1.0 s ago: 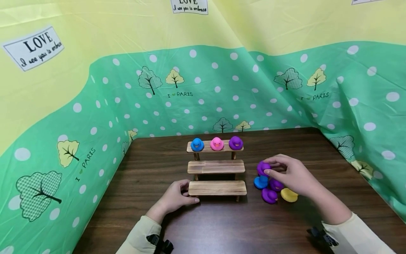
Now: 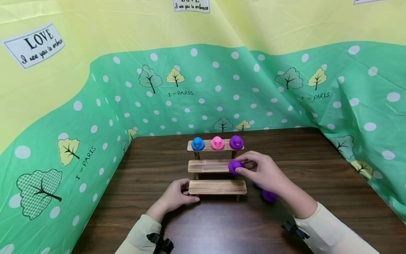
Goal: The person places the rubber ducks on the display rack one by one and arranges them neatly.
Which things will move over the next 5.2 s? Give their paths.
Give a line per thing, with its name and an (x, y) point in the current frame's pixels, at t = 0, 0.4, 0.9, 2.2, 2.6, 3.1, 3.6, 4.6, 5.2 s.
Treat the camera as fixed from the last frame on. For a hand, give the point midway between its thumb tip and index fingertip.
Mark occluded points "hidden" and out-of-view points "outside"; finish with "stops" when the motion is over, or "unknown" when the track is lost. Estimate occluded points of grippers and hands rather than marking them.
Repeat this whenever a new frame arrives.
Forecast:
purple rubber duck: (235, 167) (223, 168) (210, 167) (198, 166) stops
right hand: (242, 167) (230, 168) (217, 167) (203, 165) (203, 165) (204, 165) (211, 166) (244, 166) (273, 167)

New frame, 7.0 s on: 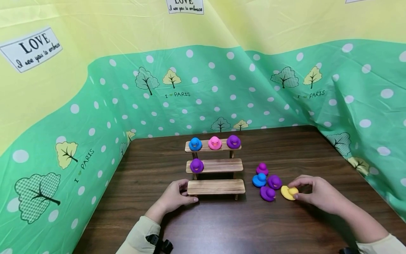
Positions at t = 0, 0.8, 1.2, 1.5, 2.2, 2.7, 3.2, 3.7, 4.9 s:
yellow rubber duck: (289, 193) (290, 193) (290, 193) (290, 191) (285, 184) (277, 178) (266, 173) (258, 169) (226, 164)
right hand: (297, 193) (298, 196) (299, 196) (298, 193) (295, 185) (285, 179) (276, 173) (267, 170) (234, 165)

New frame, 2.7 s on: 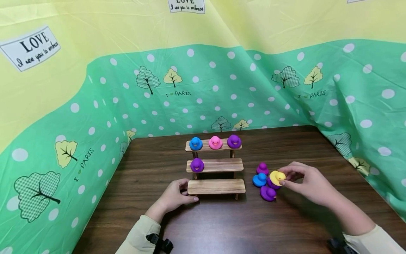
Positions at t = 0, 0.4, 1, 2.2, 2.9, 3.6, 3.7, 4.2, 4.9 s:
yellow rubber duck: (277, 178) (267, 173) (259, 169) (227, 163) (217, 164) stops
right hand: (286, 179) (277, 173) (268, 170) (235, 165) (224, 164) (221, 165) (221, 165) (223, 165) (239, 165)

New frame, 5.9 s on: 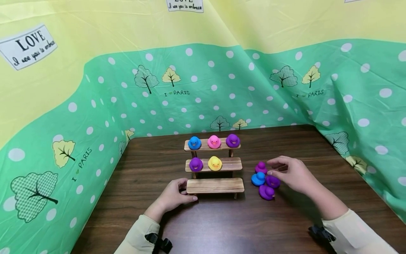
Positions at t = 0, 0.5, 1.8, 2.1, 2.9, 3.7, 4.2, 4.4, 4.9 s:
purple rubber duck: (273, 181) (272, 181) (272, 181) (272, 179) (265, 173) (254, 166) (243, 163) (239, 163) (234, 163)
right hand: (275, 169) (279, 178) (280, 180) (280, 178) (273, 172) (261, 166) (251, 163) (248, 164) (242, 163)

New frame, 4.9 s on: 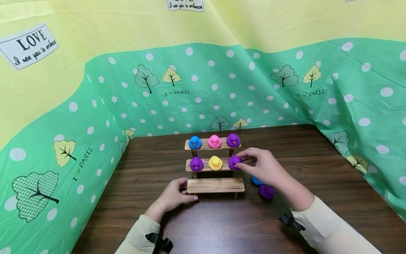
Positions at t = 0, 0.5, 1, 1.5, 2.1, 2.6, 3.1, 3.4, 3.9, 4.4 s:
right hand: (242, 163) (240, 163) (239, 163) (246, 161) (261, 159) (267, 161) (268, 165) (270, 166) (272, 167) (272, 169)

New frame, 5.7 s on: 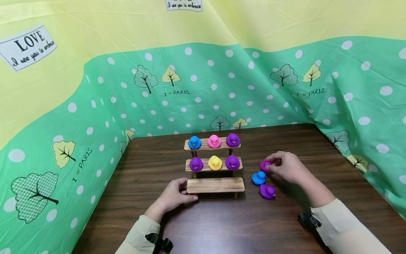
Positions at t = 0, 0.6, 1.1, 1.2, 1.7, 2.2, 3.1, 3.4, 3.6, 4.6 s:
magenta rubber duck: (266, 166) (256, 172) (243, 179) (240, 180) (227, 185) (212, 186) (198, 186) stops
right hand: (273, 165) (262, 173) (250, 179) (248, 180) (234, 186) (218, 188) (201, 188) (201, 186) (201, 186) (212, 188)

